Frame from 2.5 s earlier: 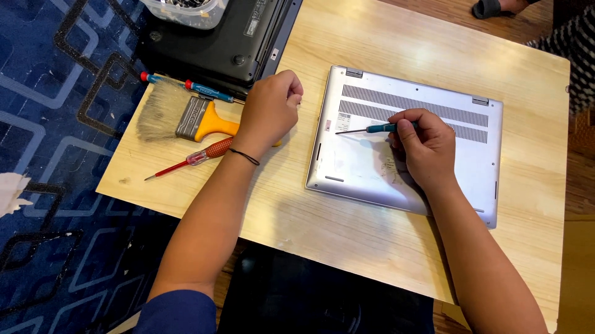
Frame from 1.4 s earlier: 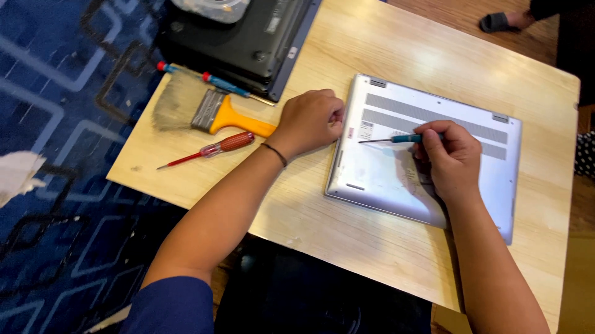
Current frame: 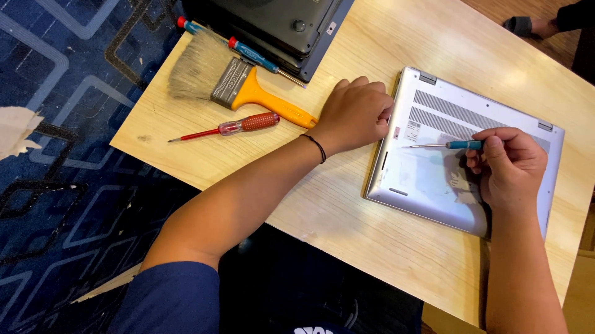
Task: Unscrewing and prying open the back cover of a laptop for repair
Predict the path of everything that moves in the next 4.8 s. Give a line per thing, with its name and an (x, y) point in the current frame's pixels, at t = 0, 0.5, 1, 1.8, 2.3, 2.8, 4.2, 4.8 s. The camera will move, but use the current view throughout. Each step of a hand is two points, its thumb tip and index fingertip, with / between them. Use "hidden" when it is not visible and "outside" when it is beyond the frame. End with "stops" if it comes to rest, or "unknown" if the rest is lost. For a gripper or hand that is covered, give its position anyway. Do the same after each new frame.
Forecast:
teal precision screwdriver: (457, 145) (453, 156) (472, 183) (453, 117) (433, 112) hidden (449, 111) hidden
left hand: (380, 119)/(377, 126) (348, 89)/(352, 89) (336, 88)/(338, 90) (367, 92)/(373, 92) (401, 136)/(410, 114) (436, 112)/(438, 113) (461, 124)/(450, 108) (445, 119)/(443, 102)
right hand: (488, 135)/(480, 138) (485, 148)/(476, 149) (485, 179)/(483, 178) (460, 112)/(466, 115) (440, 91)/(464, 109) (476, 120)/(436, 108) (479, 117)/(467, 101) (461, 131)/(428, 100)

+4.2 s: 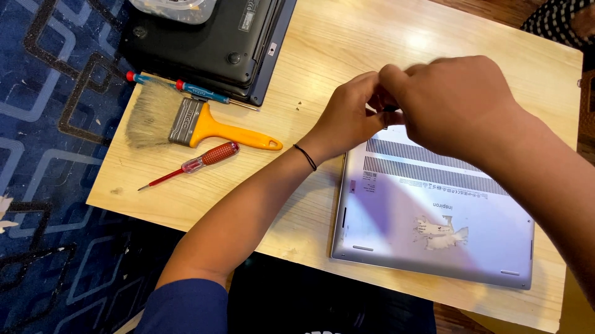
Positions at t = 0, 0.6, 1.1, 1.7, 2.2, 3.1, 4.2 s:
left hand: (404, 118)/(388, 105) (388, 115)/(381, 101) (392, 125)/(375, 110) (366, 98)/(384, 96) (377, 107)/(387, 105) (386, 111)/(403, 110) (382, 113)/(401, 110)
right hand: (419, 108)/(407, 94) (405, 125)/(367, 102) (409, 114)/(391, 98) (413, 109)/(407, 99) (413, 112)/(403, 104) (417, 111)/(417, 104) (423, 113)/(414, 105)

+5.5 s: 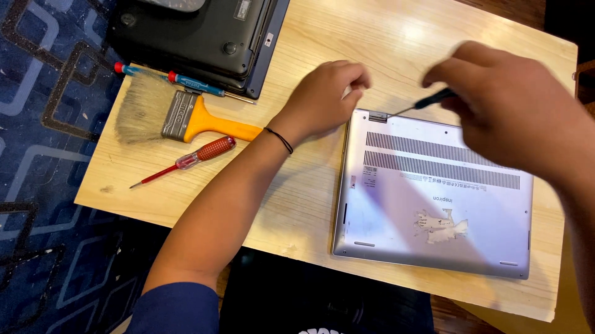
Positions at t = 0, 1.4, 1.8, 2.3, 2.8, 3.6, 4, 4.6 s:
teal precision screwdriver: (426, 101) (488, 124) (477, 123) hidden hidden (509, 112) (506, 111) (518, 112)
left hand: (356, 91)/(365, 92) (360, 134)/(345, 120) (374, 137)/(370, 105) (469, 125)/(489, 128) (494, 124)/(500, 126) (498, 122)/(495, 133) (500, 126)/(501, 122) (500, 129)/(502, 119)
right hand: (455, 100)/(426, 85) (529, 131)/(508, 127) (515, 135)/(493, 125) (511, 130)/(489, 113) (514, 128)/(503, 113) (497, 120)/(516, 104) (504, 122)/(512, 105) (498, 106)/(523, 101)

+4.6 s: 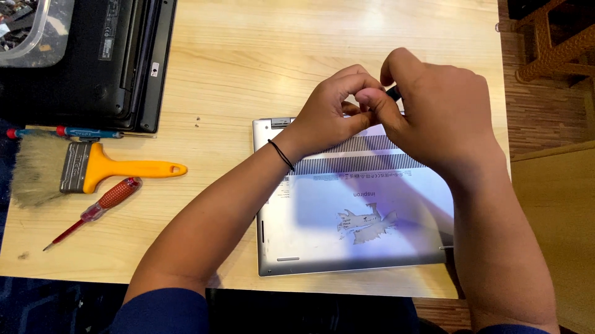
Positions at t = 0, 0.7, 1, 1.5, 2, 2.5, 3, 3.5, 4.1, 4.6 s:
teal precision screwdriver: (391, 94) (388, 92) (386, 92) (439, 74) (455, 55) (398, 75) (489, 58) (483, 113) (462, 109) (443, 122)
left hand: (382, 115)/(379, 105) (369, 106)/(367, 111) (381, 107)/(369, 99) (361, 126)/(358, 120) (361, 116)/(353, 115) (209, 75)/(196, 82) (202, 87)/(187, 88) (226, 78)/(219, 81) (264, 101)/(257, 102) (308, 130)/(311, 113)
right hand: (368, 93)/(395, 81) (408, 113)/(370, 96) (370, 90)/(383, 81) (454, 42)/(465, 54) (481, 29)/(479, 41) (414, 49)/(416, 51) (496, 43)/(518, 37) (495, 101)/(492, 105) (471, 94)/(473, 101) (472, 121)/(461, 119)

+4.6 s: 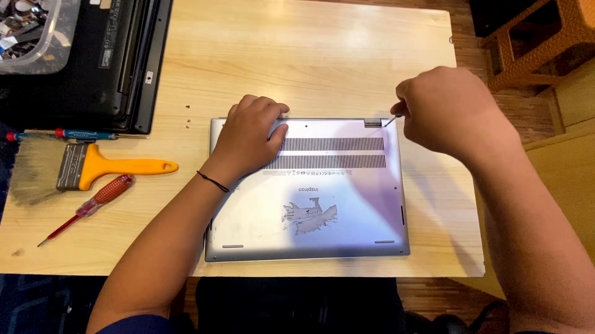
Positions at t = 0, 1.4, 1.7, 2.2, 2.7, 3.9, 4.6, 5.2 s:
teal precision screwdriver: (396, 116) hidden (396, 115) (416, 107) (437, 98) (412, 97) (422, 106) (409, 100)
left hand: (284, 129)/(287, 114) (407, 119)/(402, 111) (396, 103)/(406, 104) (399, 109)/(412, 106) (392, 120)/(411, 109) (414, 135)/(410, 139) (424, 116)/(413, 109) (385, 104)/(390, 89)
right hand: (417, 114)/(411, 113) (410, 91)/(421, 93) (423, 112)/(397, 93) (410, 95)/(423, 91) (440, 88)/(441, 84) (421, 106)/(420, 98) (432, 101)/(428, 97) (400, 132)/(398, 116)

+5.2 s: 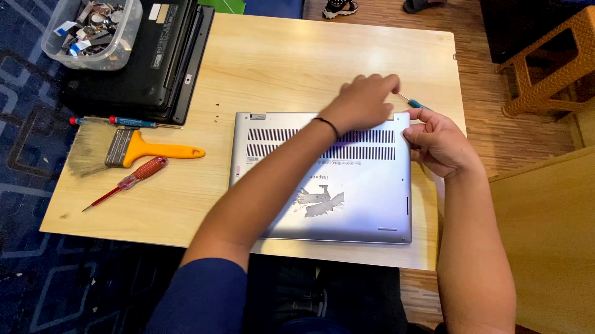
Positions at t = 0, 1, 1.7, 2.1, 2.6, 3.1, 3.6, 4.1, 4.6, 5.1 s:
teal precision screwdriver: (413, 103) (413, 103) (437, 119) (441, 274) (432, 271) (419, 251) (443, 217) (436, 211) (428, 203) (434, 204)
silver laptop: (321, 174) (319, 169) (317, 171) (314, 172) (314, 171) (310, 168) (316, 150) stops
left hand: (390, 105)/(395, 92) (236, 123)/(233, 102) (212, 122)/(214, 107) (337, 132)/(348, 120) (348, 134)/(356, 119) (345, 132)/(355, 117) (347, 111)/(351, 97) (351, 113)/(352, 91) (354, 118)/(343, 99) (352, 115)/(348, 96)
right hand: (404, 133)/(403, 119) (409, 119)/(409, 111) (444, 132)/(446, 126) (458, 292)/(448, 276) (448, 288)/(438, 271) (451, 300)/(425, 248) (446, 223)/(451, 235) (428, 222)/(457, 231) (452, 220)/(444, 213) (437, 214)/(459, 226)

